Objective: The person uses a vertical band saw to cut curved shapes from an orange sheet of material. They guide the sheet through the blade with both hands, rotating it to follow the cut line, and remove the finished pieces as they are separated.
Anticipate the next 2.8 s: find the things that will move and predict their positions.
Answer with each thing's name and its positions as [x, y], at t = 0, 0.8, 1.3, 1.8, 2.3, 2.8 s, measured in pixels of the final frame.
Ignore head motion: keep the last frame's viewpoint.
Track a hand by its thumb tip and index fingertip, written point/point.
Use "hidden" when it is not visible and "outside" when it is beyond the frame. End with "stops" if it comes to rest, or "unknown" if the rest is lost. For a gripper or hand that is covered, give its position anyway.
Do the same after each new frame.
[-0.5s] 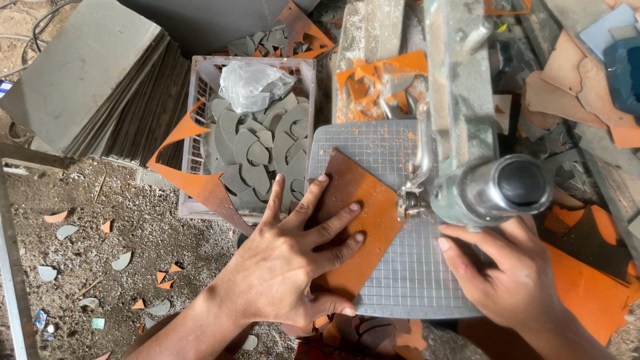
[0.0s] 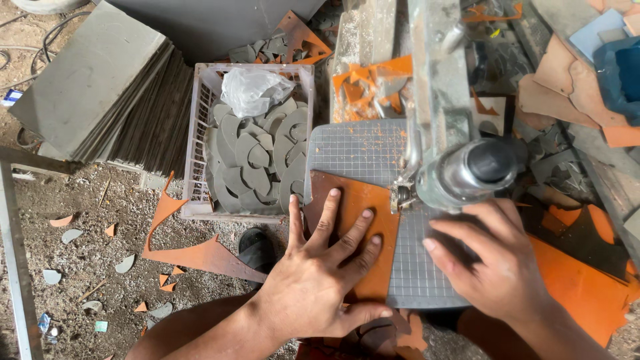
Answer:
orange sheet: [352, 240] [364, 254] [400, 271] [410, 272] [411, 266] [416, 255]
jagged orange offcut: [190, 254] [174, 297] hidden hidden hidden hidden
left hand: [388, 320]/[372, 242] [332, 235]/[333, 193] [331, 275]/[332, 244] [346, 286]/[342, 248] [346, 281]/[346, 243] [348, 275]/[346, 239]
right hand: [430, 245]/[437, 225] [403, 317]/[405, 265] [481, 285]/[455, 257] [478, 296]/[460, 259] [477, 279]/[460, 254] [485, 259]/[464, 237]

